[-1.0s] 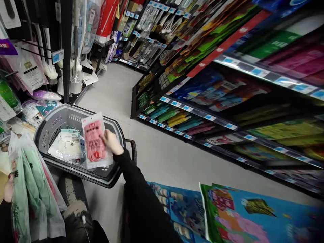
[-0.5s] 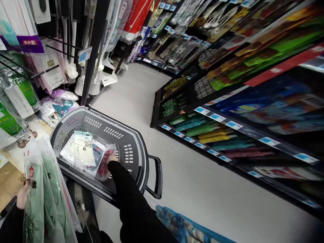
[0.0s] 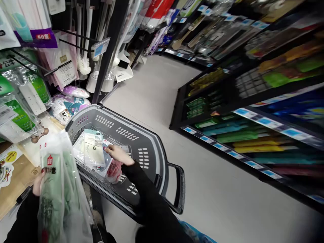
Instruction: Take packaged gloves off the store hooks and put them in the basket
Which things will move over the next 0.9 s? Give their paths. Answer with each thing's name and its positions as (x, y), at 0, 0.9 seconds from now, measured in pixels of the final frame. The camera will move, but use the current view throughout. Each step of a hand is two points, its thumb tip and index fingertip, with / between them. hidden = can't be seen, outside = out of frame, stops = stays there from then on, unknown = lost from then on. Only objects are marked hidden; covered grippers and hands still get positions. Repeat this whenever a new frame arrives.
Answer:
bunch of green glove packs: (61, 192) (96, 213)
left hand: (50, 166)/(51, 167) (90, 208)/(85, 173)
right hand: (100, 150)/(103, 156) (110, 200)/(106, 185)

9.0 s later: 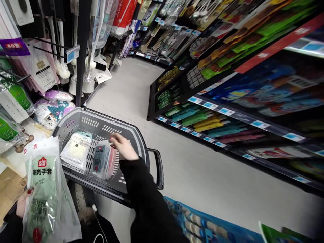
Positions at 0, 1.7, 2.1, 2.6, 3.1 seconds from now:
bunch of green glove packs: hidden (36, 208) (39, 213) (46, 210) (49, 208)
single green gloves pack: hidden (155, 192) (139, 162) (113, 160) (99, 158)
right hand: (109, 142)/(109, 140) (142, 170)/(132, 175) (157, 163)/(133, 158) unknown

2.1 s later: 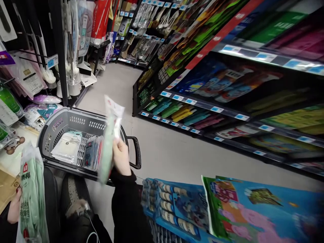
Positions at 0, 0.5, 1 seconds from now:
bunch of green glove packs: (32, 197) (39, 196) (41, 194)
single green gloves pack: (110, 140) (95, 145) (86, 149)

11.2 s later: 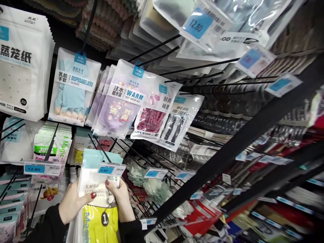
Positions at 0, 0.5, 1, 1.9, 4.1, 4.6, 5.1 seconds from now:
bunch of yellow glove packs: (100, 206) (97, 222) (102, 226) outside outside outside outside
left hand: (95, 193)/(96, 179) (92, 200)/(95, 181) (93, 201)/(92, 176) outside/(83, 242) outside unknown
right hand: (105, 181)/(106, 174) (107, 187)/(110, 178) (116, 178)/(113, 169) (111, 218)/(113, 210) outside outside outside

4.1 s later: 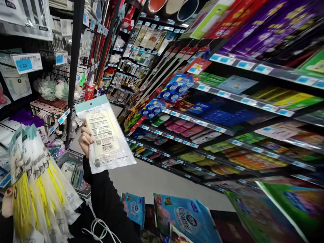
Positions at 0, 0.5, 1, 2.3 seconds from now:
bunch of yellow glove packs: (38, 189) (44, 189) (51, 189) (34, 195)
single yellow gloves pack: (105, 134) (84, 145) (66, 159) (57, 182)
right hand: (91, 126)/(89, 126) (91, 133)/(90, 133) (68, 151)/(66, 150) (64, 161)/(67, 154)

